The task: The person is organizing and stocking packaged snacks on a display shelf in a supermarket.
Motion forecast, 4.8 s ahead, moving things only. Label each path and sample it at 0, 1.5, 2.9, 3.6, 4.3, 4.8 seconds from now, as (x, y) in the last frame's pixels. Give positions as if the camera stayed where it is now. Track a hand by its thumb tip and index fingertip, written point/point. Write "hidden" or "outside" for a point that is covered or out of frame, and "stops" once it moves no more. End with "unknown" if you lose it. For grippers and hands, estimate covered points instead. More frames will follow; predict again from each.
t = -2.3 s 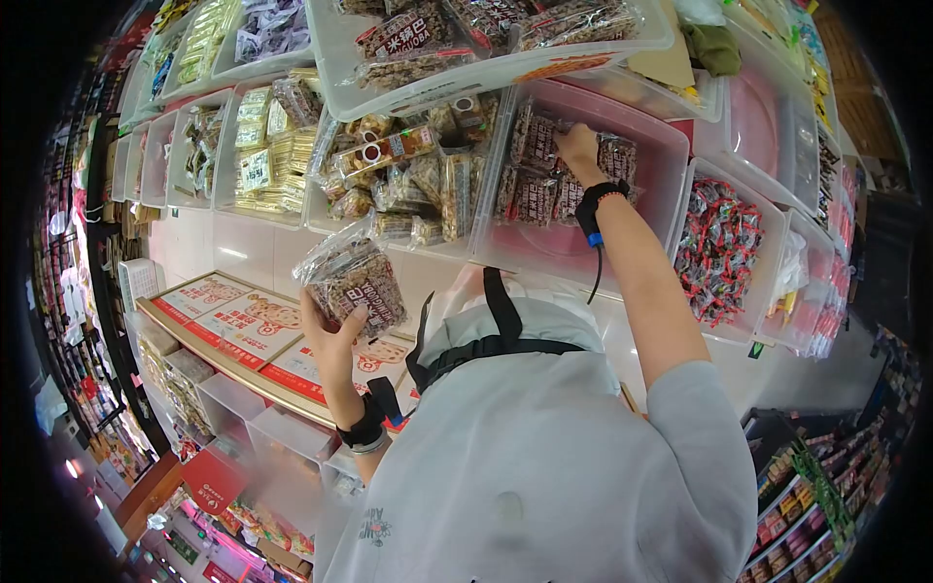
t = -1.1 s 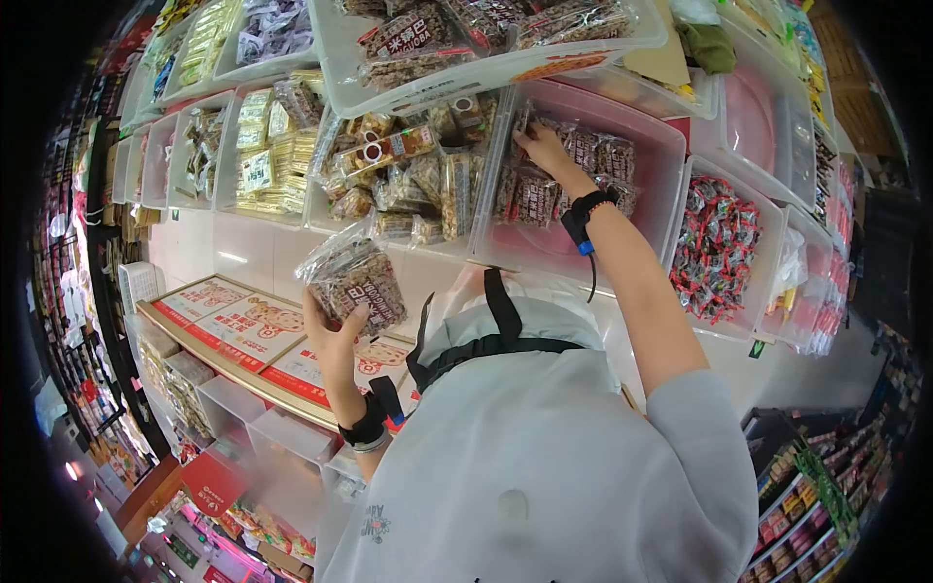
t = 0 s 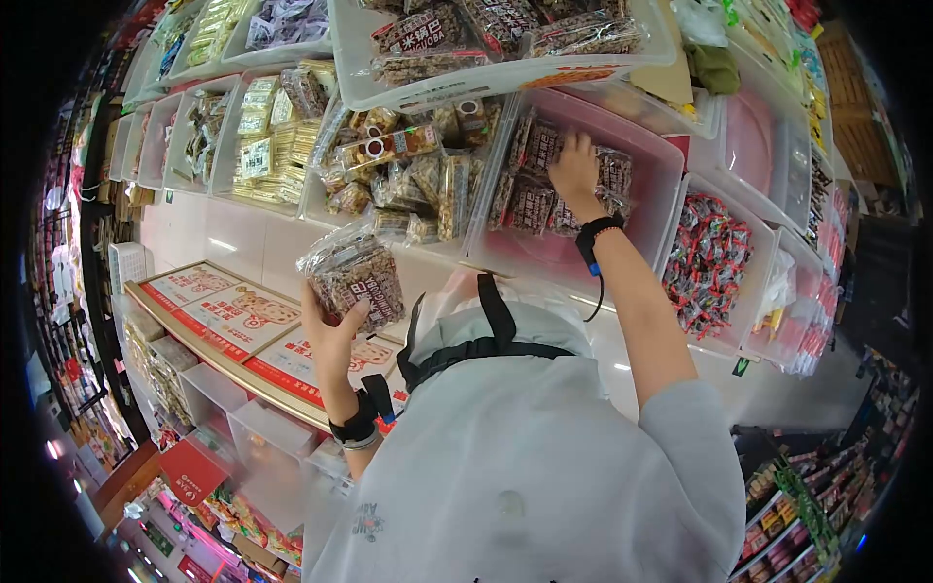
bunch of rice crisp packets: (354, 277) (394, 229) (340, 269) (344, 273) (379, 261) (404, 266)
rice crisp packet with maroon label: hidden (411, 237) (511, 242) (521, 247) stops
left hand: (364, 301)/(329, 266) (379, 245)/(354, 210) (347, 289)/(318, 258) (355, 294)/(319, 264) (359, 280)/(339, 244) (407, 286)/(362, 225)
right hand: (562, 164)/(572, 140) (421, 267)/(425, 219) (525, 258)/(521, 237) (512, 248)/(516, 238) (519, 243)/(515, 235) (442, 261)/(453, 230)

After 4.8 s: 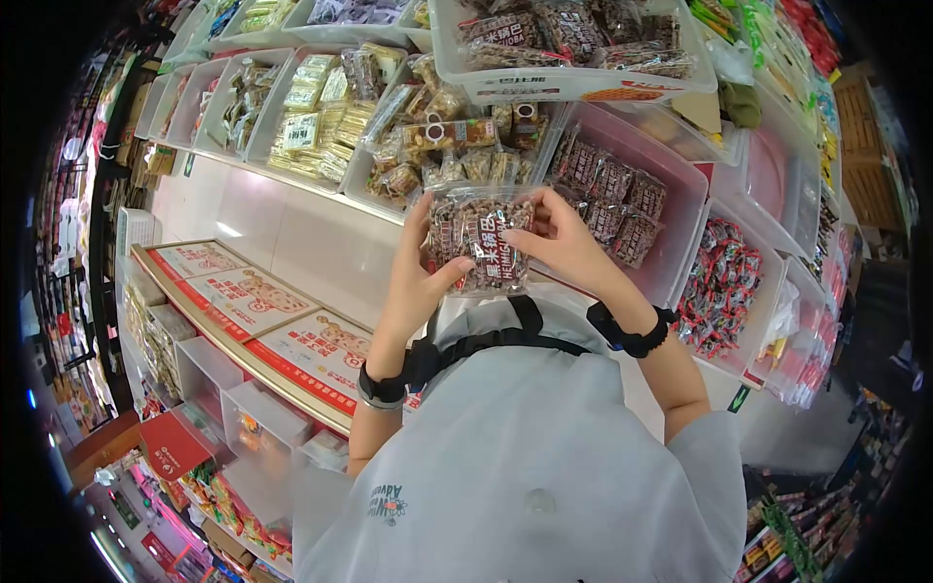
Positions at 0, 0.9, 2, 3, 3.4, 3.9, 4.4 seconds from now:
bunch of rice crisp packets: (466, 236) (398, 248) (407, 250) (408, 251) (410, 250) (412, 249) (457, 240)
rice crisp packet with maroon label: (493, 242) (586, 208) (558, 231) (555, 246) (553, 243) (551, 246) hidden
left hand: (468, 255)/(430, 192) (399, 256)/(364, 221) (409, 256)/(373, 221) (411, 256)/(376, 222) unknown
right hand: (507, 234)/(517, 210) (602, 215)/(611, 184) (573, 235)/(579, 215) (558, 252)/(560, 241) (554, 247)/(559, 240) (551, 250)/(559, 243) (518, 234)/(514, 214)

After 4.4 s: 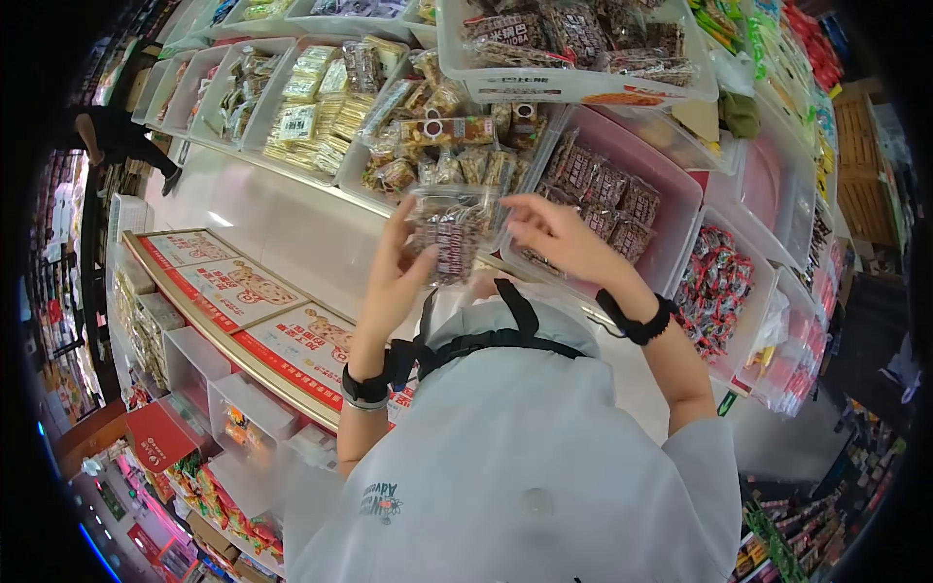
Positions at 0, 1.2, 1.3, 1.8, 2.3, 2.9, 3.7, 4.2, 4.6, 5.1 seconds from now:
bunch of rice crisp packets: (452, 238) (669, 248) (670, 248) (664, 251) (666, 242) (641, 233) (567, 319) (615, 262) (603, 277) (599, 286)
thick stack of rice crisp packets: hidden outside outside outside (423, 51) (328, 258) (339, 259) stops
left hand: (432, 252)/(411, 202) outside (556, 2)/outside outside (458, 122)/(367, 44) (344, 276)/(284, 269) (357, 279)/(300, 263) (359, 277)/(299, 258) (364, 275)/(308, 258) (363, 273)/(309, 256)
right hand: (513, 233)/(510, 214) (677, 261)/(696, 243) (678, 258)/(691, 242) (673, 261)/(687, 244) (677, 251)/(690, 237) (649, 227)/(668, 221) (552, 322)/(554, 288) (604, 282)/(611, 240) (596, 287)/(591, 266) (603, 292)/(593, 276)

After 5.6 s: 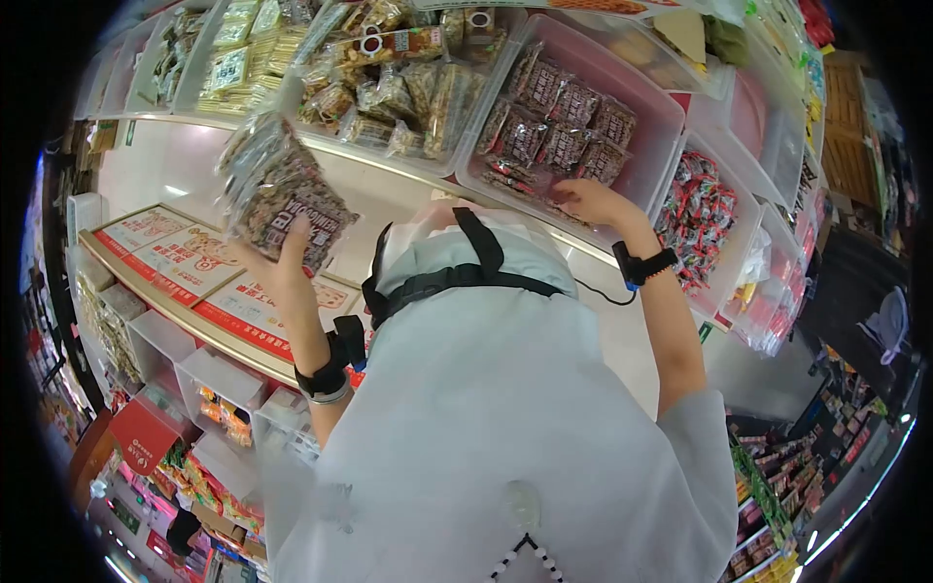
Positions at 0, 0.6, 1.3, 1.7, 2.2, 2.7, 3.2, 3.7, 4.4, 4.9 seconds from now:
thick stack of rice crisp packets: (284, 197) (401, 154) (408, 160) (349, 154) (319, 173) (341, 170) (363, 164) (399, 137) (358, 144) (350, 162)
rice crisp packet with maroon label: hidden hidden (447, 199) (500, 158) (567, 196) (567, 201) (572, 203) stops
rice crisp packet with maroon label: hidden hidden hidden hidden hidden hidden hidden (409, 175) (592, 147) (626, 204)
left hand: (295, 218)/(237, 201) (409, 197)/(338, 124) (414, 203)/(385, 108) (379, 179)/(332, 136) (330, 192)/(297, 172) (353, 188)/(315, 164) (366, 193)/(336, 161) (330, 162)/(355, 116) (366, 177)/(320, 136) (352, 198)/(312, 162)
right hand: (564, 209)/(554, 192) (446, 213)/(444, 154) (432, 248)/(462, 136) (499, 203)/(479, 148) (594, 203)/(580, 186) (566, 202)/(558, 187) (544, 167)/(534, 144) (424, 232)/(427, 140) (597, 157)/(576, 139) (629, 213)/(621, 210)

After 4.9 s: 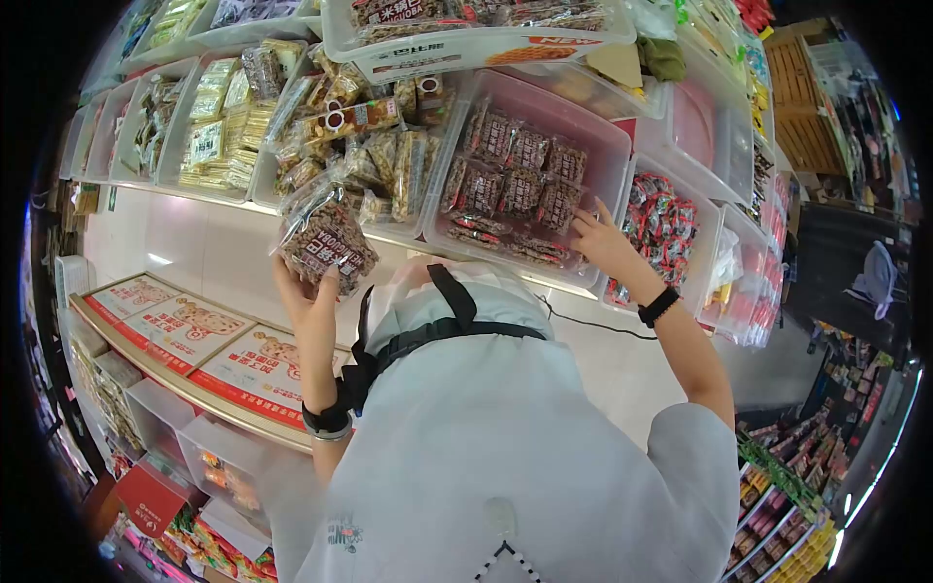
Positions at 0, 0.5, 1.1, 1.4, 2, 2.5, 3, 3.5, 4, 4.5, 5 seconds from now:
rice crisp packet with maroon label: (585, 236) (580, 243) (577, 242) (575, 245) (571, 245) (570, 241) (577, 244) (540, 223) (534, 231) stops
right hand: (589, 244)/(581, 243) (586, 264)/(575, 254) (580, 233)/(583, 226) (577, 239)/(580, 229) (583, 251)/(564, 236) (584, 252)/(566, 230) (589, 234)/(576, 233) (557, 232)/(553, 213) (554, 243)/(545, 226) (547, 245)/(536, 227) (542, 212)/(536, 202)

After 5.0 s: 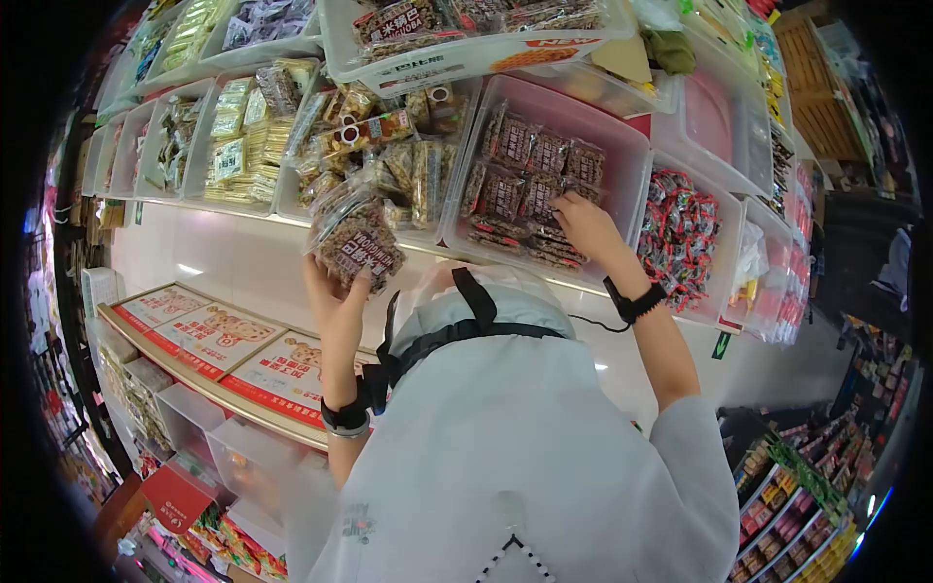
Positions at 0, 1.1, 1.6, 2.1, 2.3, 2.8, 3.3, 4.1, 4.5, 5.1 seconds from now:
thick stack of rice crisp packets: (356, 238) (426, 222) (369, 236) (358, 242) (354, 246) (359, 245) (363, 244) (362, 246) (397, 246) (633, 228)
rice crisp packet with maroon label: hidden (440, 261) (614, 187) (596, 242) (596, 246) (596, 247) (599, 246) (593, 256) hidden hidden
left hand: (365, 270)/(324, 234) (430, 260)/(378, 187) (376, 248)/(347, 212) (355, 252)/(341, 231) (351, 255)/(338, 237) (356, 255)/(344, 236) (364, 258)/(340, 233) (365, 260)/(344, 237) (377, 261)/(361, 228) (534, 262)/(550, 231)
right hand: (559, 215)/(553, 205) (444, 278)/(472, 223) (615, 183)/(635, 155) (598, 221)/(602, 212) (595, 237)/(605, 224) (595, 235)/(605, 214) (604, 256)/(613, 217) (598, 251)/(594, 236) (542, 214)/(543, 198) (646, 240)/(664, 210)

